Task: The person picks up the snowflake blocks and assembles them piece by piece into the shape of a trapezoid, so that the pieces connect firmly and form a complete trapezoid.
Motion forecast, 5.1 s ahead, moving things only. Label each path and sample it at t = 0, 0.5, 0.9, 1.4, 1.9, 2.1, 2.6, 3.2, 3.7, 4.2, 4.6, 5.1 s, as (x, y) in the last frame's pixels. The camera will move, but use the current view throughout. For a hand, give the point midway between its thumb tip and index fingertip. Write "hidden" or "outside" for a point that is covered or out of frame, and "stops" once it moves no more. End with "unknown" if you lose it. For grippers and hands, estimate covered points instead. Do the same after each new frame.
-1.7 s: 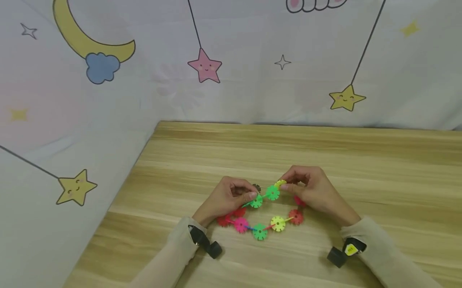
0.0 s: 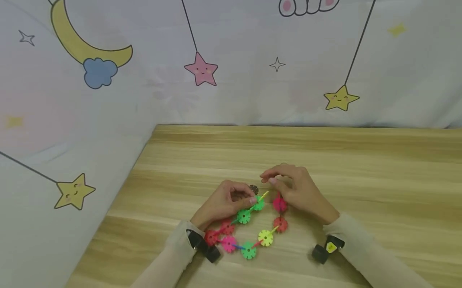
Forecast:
multicolored snowflake block chain: (250, 229) (251, 232) (253, 227) (254, 227) (254, 227) (254, 227) (253, 228) (254, 225) (254, 222) (266, 217) (270, 213) (282, 215)
yellow snowflake block: (265, 194) (267, 197) (265, 192) (267, 194) (266, 193) (266, 193) (266, 194) (264, 192) (262, 186) (272, 182) (277, 178) (278, 175)
brown snowflake block: (253, 189) (262, 187) (280, 180) (276, 187) (273, 186) (273, 186) (272, 187) (270, 185) (267, 179) (277, 174) (282, 170) (281, 168)
left hand: (252, 201) (255, 201) (255, 194) (257, 196) (256, 196) (256, 196) (256, 197) (255, 194) (254, 183) (264, 177) (273, 173) (273, 171)
right hand: (260, 180) (253, 183) (274, 177) (271, 184) (268, 181) (269, 180) (267, 184) (275, 177) (279, 199) (283, 189) (288, 184) (290, 179)

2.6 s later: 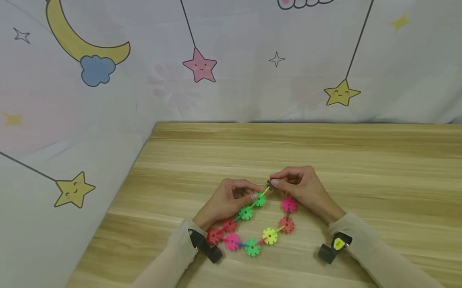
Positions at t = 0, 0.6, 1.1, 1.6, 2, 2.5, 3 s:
multicolored snowflake block chain: (253, 225) (254, 222) (254, 219) (266, 214) (270, 210) (282, 212) (283, 213)
yellow snowflake block: (266, 191) (264, 189) (262, 183) (272, 179) (277, 175) (278, 172) (281, 174)
brown snowflake block: (271, 184) (270, 182) (267, 176) (277, 171) (282, 167) stops
left hand: (256, 194) (255, 191) (254, 180) (264, 174) (273, 170) stops
right hand: (267, 181) (275, 174) (279, 196) (283, 186) (288, 181) (290, 176) (289, 177)

